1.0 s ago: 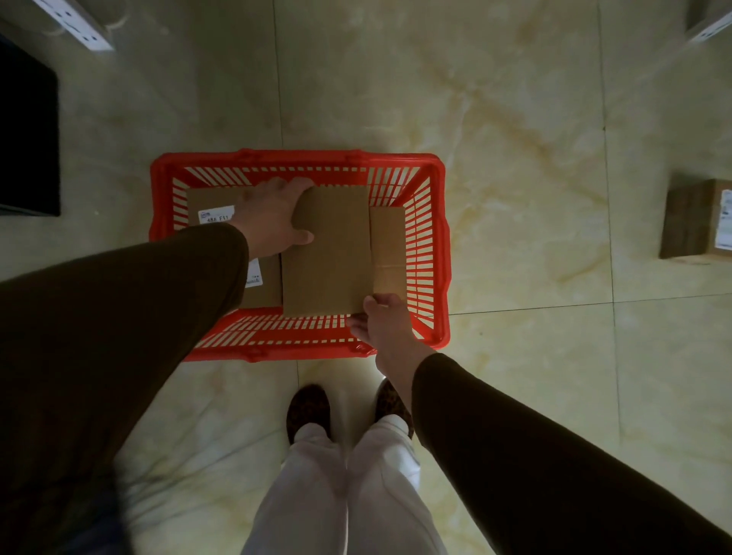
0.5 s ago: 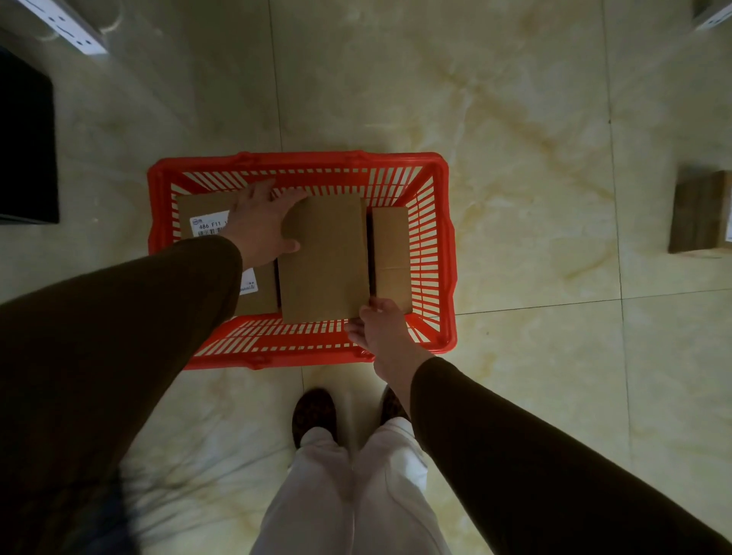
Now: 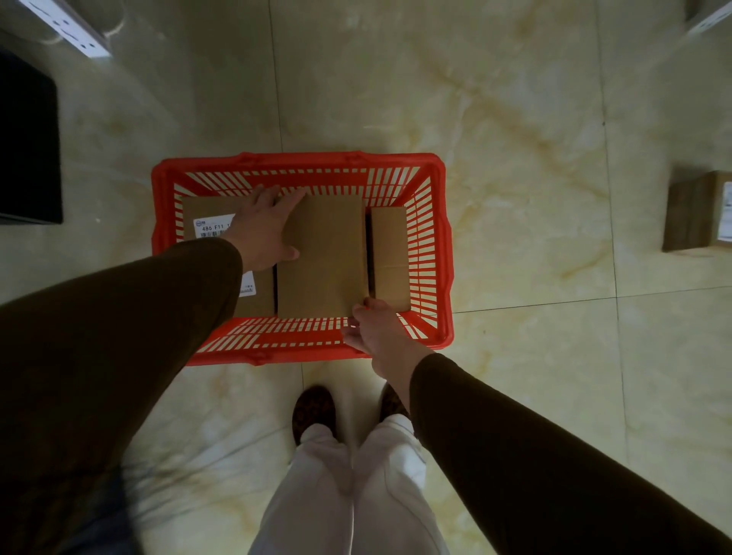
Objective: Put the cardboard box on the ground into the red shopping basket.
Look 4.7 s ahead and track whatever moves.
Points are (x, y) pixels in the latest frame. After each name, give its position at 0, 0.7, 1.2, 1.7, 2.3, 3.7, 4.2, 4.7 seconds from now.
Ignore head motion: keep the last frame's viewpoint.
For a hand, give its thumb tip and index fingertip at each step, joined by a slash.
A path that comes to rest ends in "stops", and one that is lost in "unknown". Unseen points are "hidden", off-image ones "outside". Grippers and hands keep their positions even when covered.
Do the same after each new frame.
small cardboard box with white shipping label: (703, 212) (703, 212) (703, 212) (703, 212) (703, 212) outside (640, 229) (464, 272)
left hand: (298, 252)/(298, 183) (475, 281)/(456, 207) outside/(707, 265) outside outside outside (720, 265)/(682, 224) (482, 322)/(443, 290)
right hand: (347, 306)/(361, 303) (581, 294)/(591, 274) outside outside outside outside outside (558, 305)/(540, 273)

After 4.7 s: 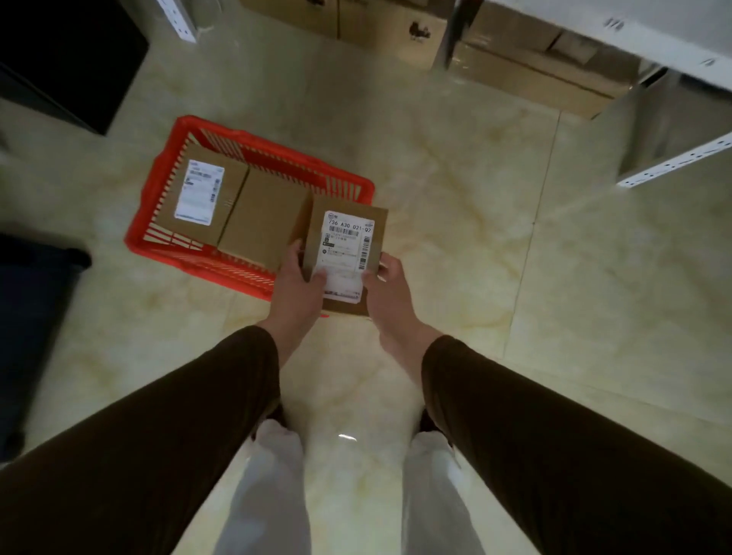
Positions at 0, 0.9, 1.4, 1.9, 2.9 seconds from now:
small cardboard box with white shipping label: (344, 255) (272, 228) (300, 225) (325, 237) (324, 238)
left hand: (320, 270)/(307, 244) (244, 207)/(242, 193) (283, 199)/(294, 166) (314, 208)/(332, 190) (310, 215)/(332, 189)
right hand: (368, 275)/(372, 258) (291, 237)/(314, 235) (287, 266)/(302, 266) (288, 266)/(305, 278) (309, 269)/(301, 265)

